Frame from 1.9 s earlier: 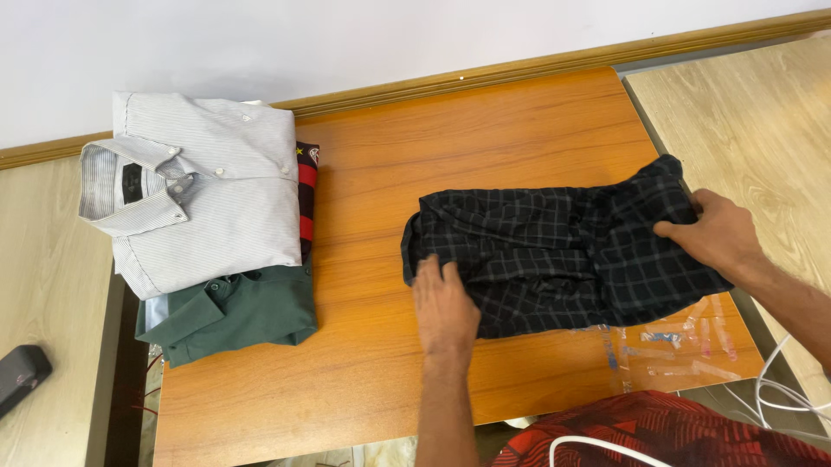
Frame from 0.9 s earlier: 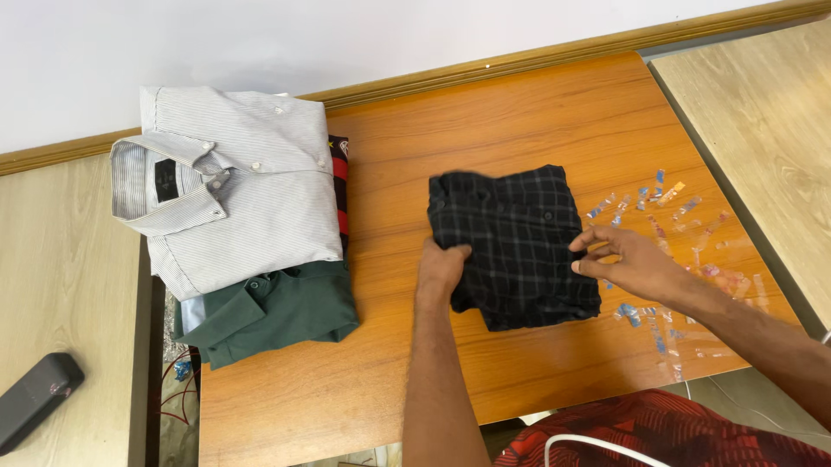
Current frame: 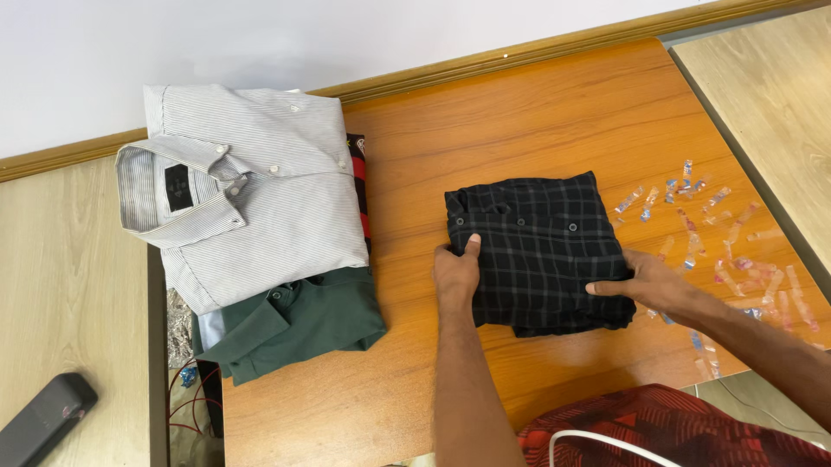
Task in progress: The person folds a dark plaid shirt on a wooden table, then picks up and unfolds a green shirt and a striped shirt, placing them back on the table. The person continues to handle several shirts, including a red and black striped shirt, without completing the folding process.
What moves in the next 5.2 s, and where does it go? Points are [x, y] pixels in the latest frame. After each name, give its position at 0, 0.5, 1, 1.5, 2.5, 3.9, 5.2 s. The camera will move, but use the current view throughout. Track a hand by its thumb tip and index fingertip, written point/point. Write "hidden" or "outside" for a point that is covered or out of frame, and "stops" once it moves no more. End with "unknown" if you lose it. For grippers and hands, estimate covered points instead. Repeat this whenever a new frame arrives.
dark plaid shirt: [539, 254] [581, 232] [577, 231] [580, 234] [585, 242] [619, 224] [607, 254]
left hand: [477, 237]/[444, 248] [580, 297]/[515, 285] [513, 279]/[496, 282] [535, 305]/[519, 315] [508, 273]/[483, 271] [513, 256]/[525, 224] [544, 225]/[536, 217]
right hand: [591, 291]/[593, 266] [665, 202]/[675, 174] [631, 274]/[654, 271] [640, 277]/[642, 274] [630, 259]/[644, 221] [700, 221]/[683, 202] [628, 248]/[622, 227]

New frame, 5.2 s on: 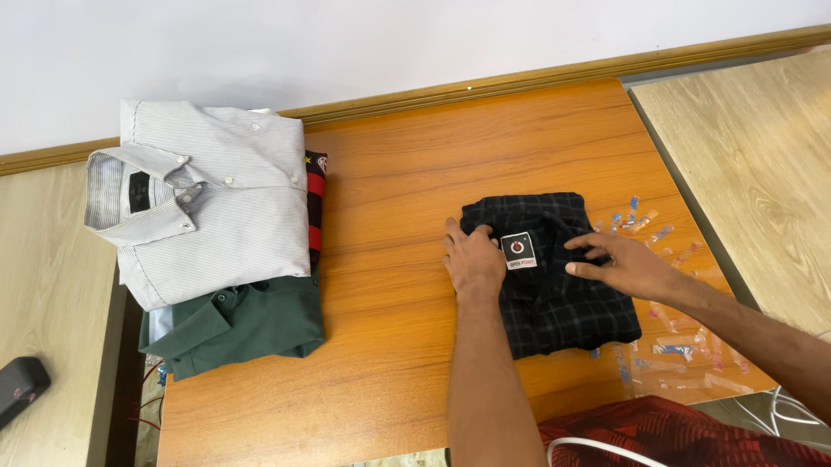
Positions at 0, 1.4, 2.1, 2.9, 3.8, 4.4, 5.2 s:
dark plaid shirt: [552, 275] [542, 269] [541, 269] [535, 298] [540, 310] [544, 314] [753, 262]
left hand: [493, 244]/[487, 236] [503, 304]/[467, 293] [511, 311]/[491, 308] [496, 302]/[456, 300] [502, 317]/[477, 298] [484, 292]/[469, 291] [694, 225]/[687, 203]
right hand: [570, 270]/[571, 250] [602, 296]/[605, 283] [595, 303]/[603, 293] [583, 293]/[596, 281] [586, 318]/[594, 298] [592, 318]/[596, 293] [771, 294]/[775, 274]

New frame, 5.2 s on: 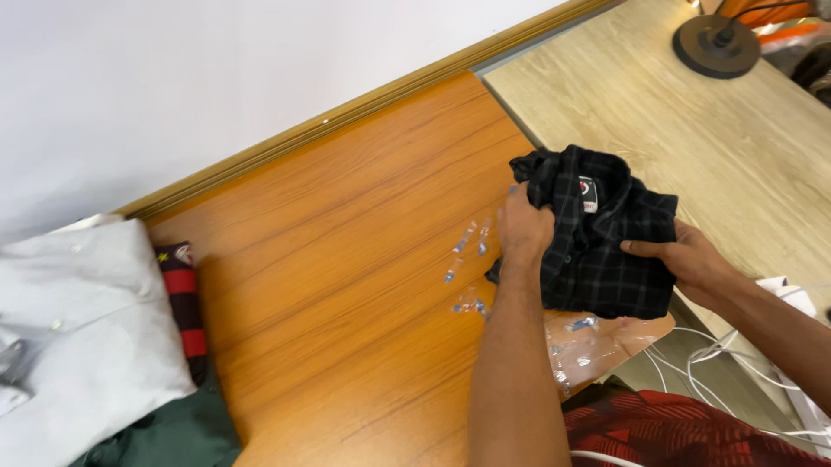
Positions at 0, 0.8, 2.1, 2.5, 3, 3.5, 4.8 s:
dark plaid shirt: [591, 236] [630, 190] stops
green button-up shirt: [175, 435] [215, 341] [143, 365] [107, 400] [141, 318] [149, 329] [440, 263]
white pinstriped shirt: [84, 331] [84, 331] [49, 334] [85, 236] [328, 197] stops
red and black striped jersey: [184, 309] [184, 309] [184, 309] [181, 305] [254, 228] stops
left hand: [547, 207]/[537, 187] [464, 193]/[454, 183] [85, 419]/[57, 434] [62, 270]/[31, 262] [226, 304]/[149, 286] [196, 311]/[126, 323] [446, 142]/[422, 129]
right hand: [626, 248]/[625, 227] [692, 238]/[734, 207] [621, 228]/[630, 201] [607, 217]/[615, 188] [586, 229]/[585, 205] [562, 239]/[561, 219] [473, 187]/[451, 189]

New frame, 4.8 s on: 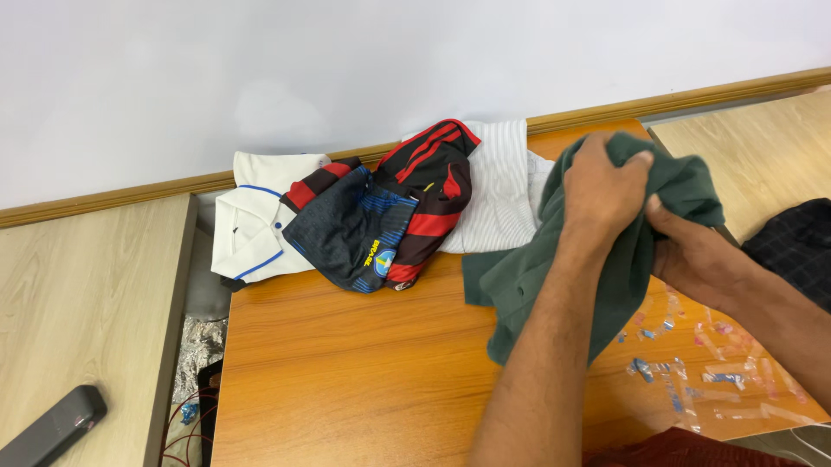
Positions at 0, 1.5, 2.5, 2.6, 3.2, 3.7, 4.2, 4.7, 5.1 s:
green button-up shirt: [604, 253] [574, 319] stops
left hand: [648, 150]/[618, 137] [546, 278]/[541, 283] [556, 294]/[544, 289] [556, 300]/[548, 302] [546, 300]/[539, 299] [550, 305]/[544, 304] [556, 325]/[543, 321] [589, 306]/[576, 323] [542, 290]/[540, 301]
right hand: [651, 198]/[619, 198] [564, 297]/[537, 267] [560, 301]/[542, 274] [564, 305]/[544, 282] [561, 306]/[548, 285] [558, 305]/[554, 292] [576, 262]/[573, 255] [571, 267]/[568, 240] [555, 301]/[557, 289]

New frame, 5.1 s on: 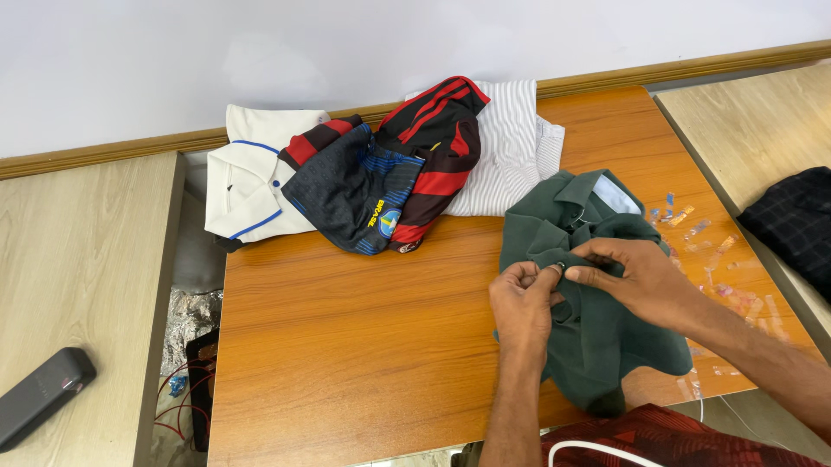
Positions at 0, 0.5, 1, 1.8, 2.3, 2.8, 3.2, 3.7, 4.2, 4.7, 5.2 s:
green button-up shirt: [595, 292] [594, 291] [595, 291] [594, 286] [587, 282] [594, 279] [589, 277] [580, 281] stops
left hand: [557, 264]/[554, 275] [559, 268]/[560, 286] [556, 273]/[546, 279] [567, 275]/[554, 272] [537, 250]/[537, 256] [578, 277]/[563, 274] [592, 275]/[585, 285] [588, 270]/[582, 275] [580, 269]/[568, 277] [581, 272]/[572, 278] [572, 306]/[562, 293]
right hand: [569, 276]/[570, 265] [570, 283]/[585, 281] [575, 281]/[579, 279] [583, 234]/[595, 244] [592, 225]/[600, 233] [625, 200]/[622, 212] [617, 210]/[619, 218] [596, 266]/[599, 268] [595, 272]/[588, 267] [590, 270]/[599, 276] [592, 252]/[587, 251]

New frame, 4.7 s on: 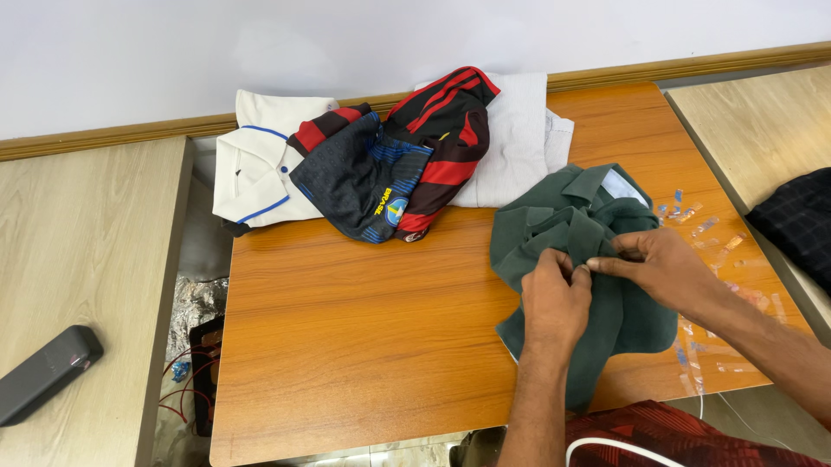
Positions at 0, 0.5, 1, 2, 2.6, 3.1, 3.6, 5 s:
green button-up shirt: [587, 276] [584, 273] [584, 276] [582, 276] [576, 279] [517, 290] [519, 301] [510, 317]
left hand: [584, 268]/[575, 273] [574, 302]/[564, 289] [589, 325]/[578, 320] [547, 290]/[549, 296] [497, 262]/[496, 276] [382, 317]/[363, 323] [484, 273]/[460, 256] [561, 280]/[549, 274]
right hand: [593, 267]/[603, 273] [596, 248]/[590, 248] [593, 245]/[589, 249] [570, 290]/[592, 302] [568, 288]/[589, 294] [598, 255]/[613, 199] [595, 330]/[606, 311] [624, 280]/[616, 273]

